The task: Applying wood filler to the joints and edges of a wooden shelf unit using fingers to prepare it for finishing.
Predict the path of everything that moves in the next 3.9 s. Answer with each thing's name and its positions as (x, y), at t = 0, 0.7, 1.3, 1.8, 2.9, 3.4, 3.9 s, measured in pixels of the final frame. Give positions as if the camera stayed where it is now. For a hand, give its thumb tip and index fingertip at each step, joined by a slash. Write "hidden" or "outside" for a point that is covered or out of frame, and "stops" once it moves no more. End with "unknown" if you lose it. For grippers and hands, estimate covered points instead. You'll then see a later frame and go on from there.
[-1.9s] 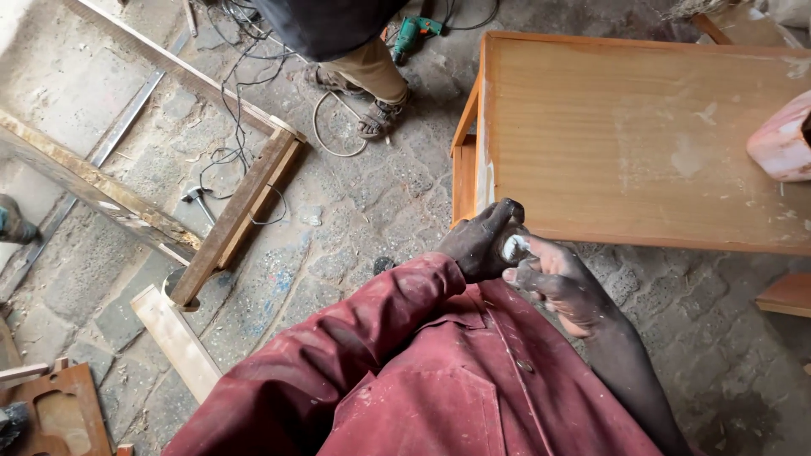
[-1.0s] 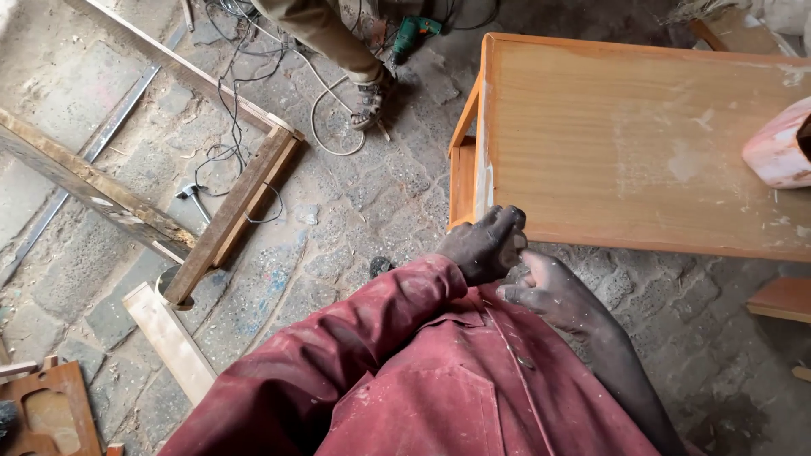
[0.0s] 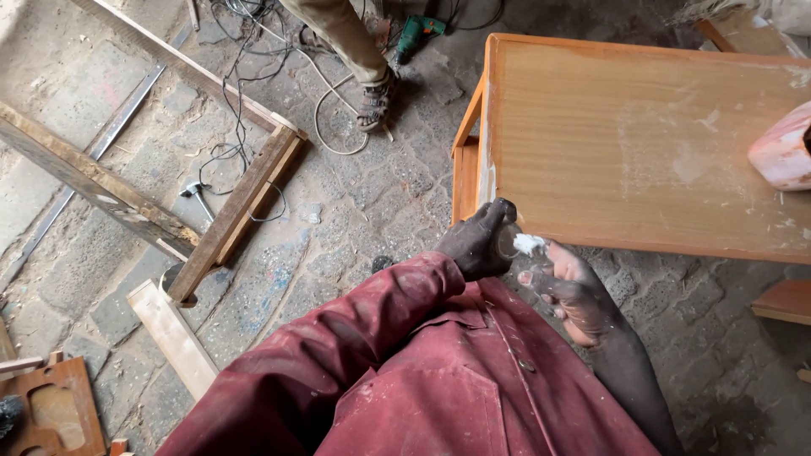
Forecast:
left hand: (508, 258)/(512, 222) (518, 269)/(522, 232) (519, 271)/(522, 235) (519, 272)/(520, 232) (503, 266)/(507, 237) (508, 244)/(506, 219) (518, 244)/(514, 204)
right hand: (515, 277)/(518, 244) (492, 292)/(501, 245) (479, 292)/(485, 269) (511, 272)/(521, 261) (516, 309)/(515, 296) (503, 277)/(509, 232) (585, 241)/(516, 235)

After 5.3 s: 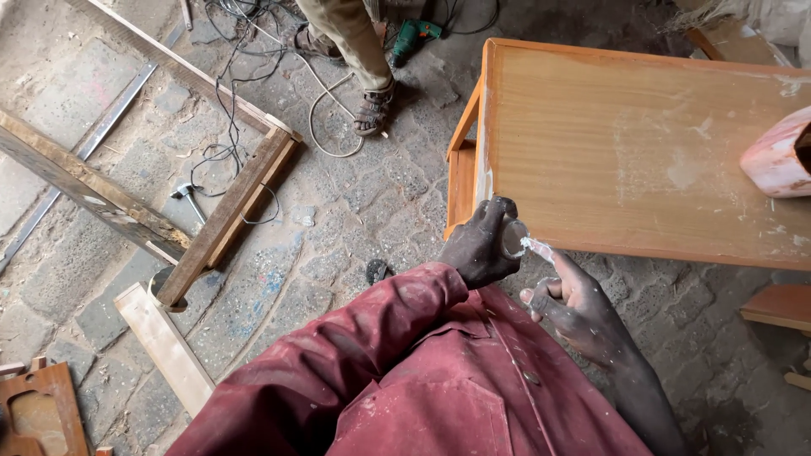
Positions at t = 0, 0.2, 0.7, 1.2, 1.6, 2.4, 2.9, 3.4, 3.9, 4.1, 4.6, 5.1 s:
small cup of white wood filler: (513, 239) (523, 251) (526, 254) (528, 256) (527, 254) (520, 260) (520, 261) (520, 260) (521, 248) (507, 235) (508, 259) (507, 235)
left hand: (517, 259)/(512, 217) (522, 260)/(523, 230) (525, 263)/(525, 233) (528, 264)/(534, 233) (532, 267)/(534, 231) (512, 272)/(522, 241) (525, 270)/(527, 242) (508, 275)/(520, 242) (521, 257)/(520, 229) (510, 257)/(504, 219) (502, 271)/(503, 240) (510, 260)/(506, 217)
right hand: (522, 291)/(533, 243) (545, 298)/(545, 251) (517, 287)/(519, 264) (511, 293)/(511, 266) (512, 287)/(517, 251) (516, 317)/(514, 275) (509, 301)/(507, 266) (510, 320)/(510, 273) (530, 296)/(521, 255) (529, 317)/(526, 264) (530, 328)/(513, 291) (535, 306)/(529, 264)

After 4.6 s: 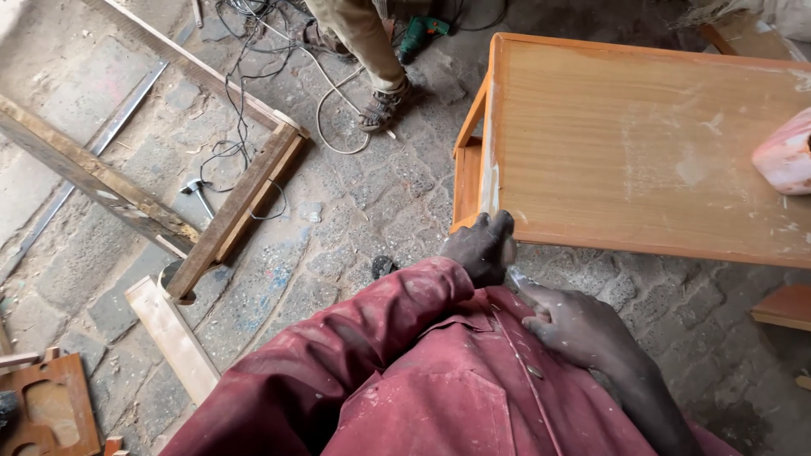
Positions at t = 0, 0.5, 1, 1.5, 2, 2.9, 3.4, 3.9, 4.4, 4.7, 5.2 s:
small cup of white wood filler: (508, 252) (507, 228) (532, 262) (528, 256) (529, 257) (530, 256) (528, 252) (523, 252) (523, 243) (514, 247) (498, 239)
left hand: (502, 264)/(503, 233) (510, 253)/(506, 210) (531, 268)/(534, 240) (521, 265)/(527, 238) (528, 260)/(534, 237) (531, 263)/(540, 234) (513, 261)/(525, 232) (528, 269)/(533, 233) (520, 248)/(523, 224) (512, 248)/(518, 229) (499, 258)/(502, 221)
right hand: (529, 320)/(512, 285) (534, 298)/(528, 257) (513, 305)/(509, 274) (516, 312)/(518, 264) (526, 299)/(528, 265) (527, 288)/(518, 254) (516, 310)/(519, 265) (512, 291)/(510, 254) (509, 300)/(519, 253) (533, 304)/(523, 275) (514, 297)/(510, 250)

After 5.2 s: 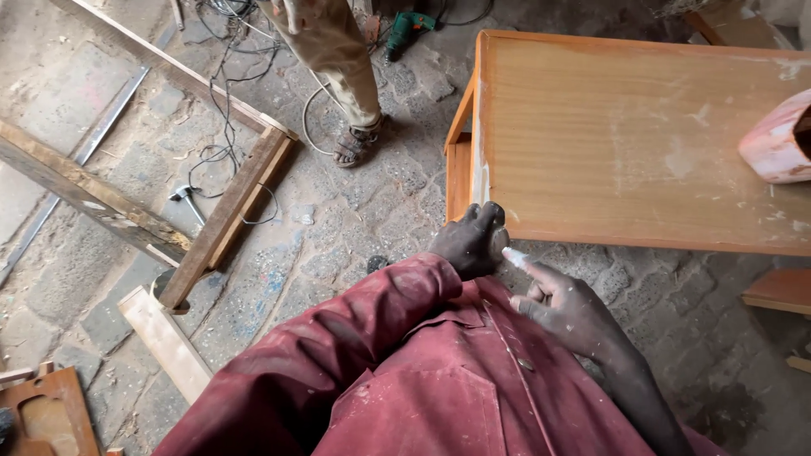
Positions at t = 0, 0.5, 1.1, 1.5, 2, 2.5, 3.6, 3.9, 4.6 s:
small cup of white wood filler: (498, 243) (504, 220) (515, 251) (496, 250) (473, 272) (428, 254) (451, 311) (445, 316) (445, 319)
left hand: (500, 263)/(501, 226) (511, 242)/(505, 199) (513, 257)/(520, 230) (488, 270)/(495, 233) (474, 283)/(474, 248) (436, 273)/(417, 238) (472, 322)/(431, 296) (467, 325)/(425, 300) (465, 324)/(427, 302)
right hand: (515, 303)/(510, 256) (533, 286)/(532, 245) (515, 288)/(508, 260) (490, 315)/(494, 264) (470, 312)/(471, 276) (509, 263)/(501, 234) (510, 256)/(500, 234) (511, 261)/(494, 230) (513, 275)/(497, 238)

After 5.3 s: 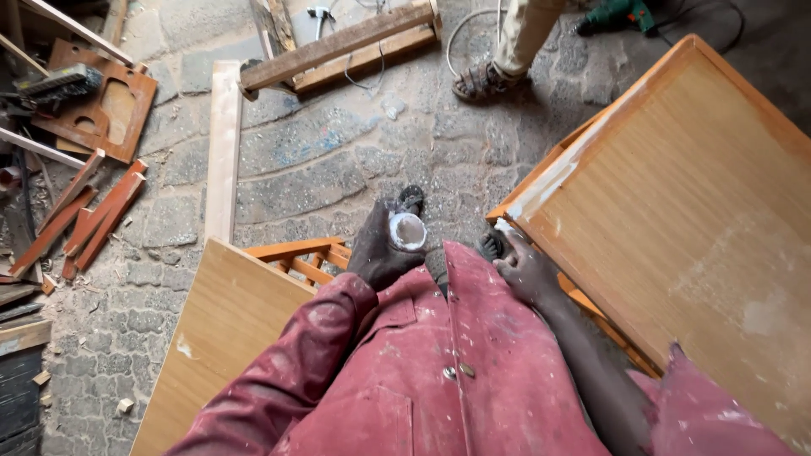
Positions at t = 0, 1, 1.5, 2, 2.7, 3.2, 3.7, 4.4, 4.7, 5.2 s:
right hand: (499, 266)/(507, 231) (499, 265)/(508, 228) (499, 256)/(510, 225) (491, 264)/(506, 228) (497, 262)/(524, 221) (490, 264)/(502, 225) (504, 260)/(506, 224) (496, 264)/(507, 224) (494, 265)/(516, 218) (502, 254)/(516, 219)

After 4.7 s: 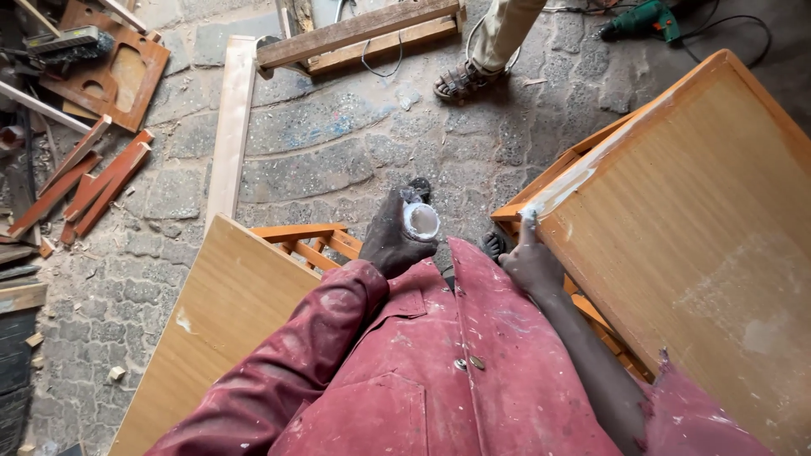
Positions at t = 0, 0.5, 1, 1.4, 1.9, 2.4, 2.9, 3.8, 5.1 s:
small cup of white wood filler: (421, 220) (421, 222) (423, 226) (412, 221) (417, 222) (414, 221) (427, 223) (389, 222) (362, 317)
left hand: (433, 241)/(416, 200) (433, 245)/(415, 204) (433, 245)/(417, 209) (424, 242)/(405, 203) (428, 240)/(412, 202) (425, 240)/(408, 205) (431, 232)/(420, 202) (404, 236)/(367, 198) (384, 316)/(344, 312)
right hand: (502, 262)/(527, 217) (510, 252)/(526, 218) (508, 256)/(528, 223) (510, 245)/(512, 228) (508, 254)/(536, 222) (500, 265)/(505, 231) (465, 261)/(461, 231) (510, 219)/(512, 194) (526, 192)/(509, 212)

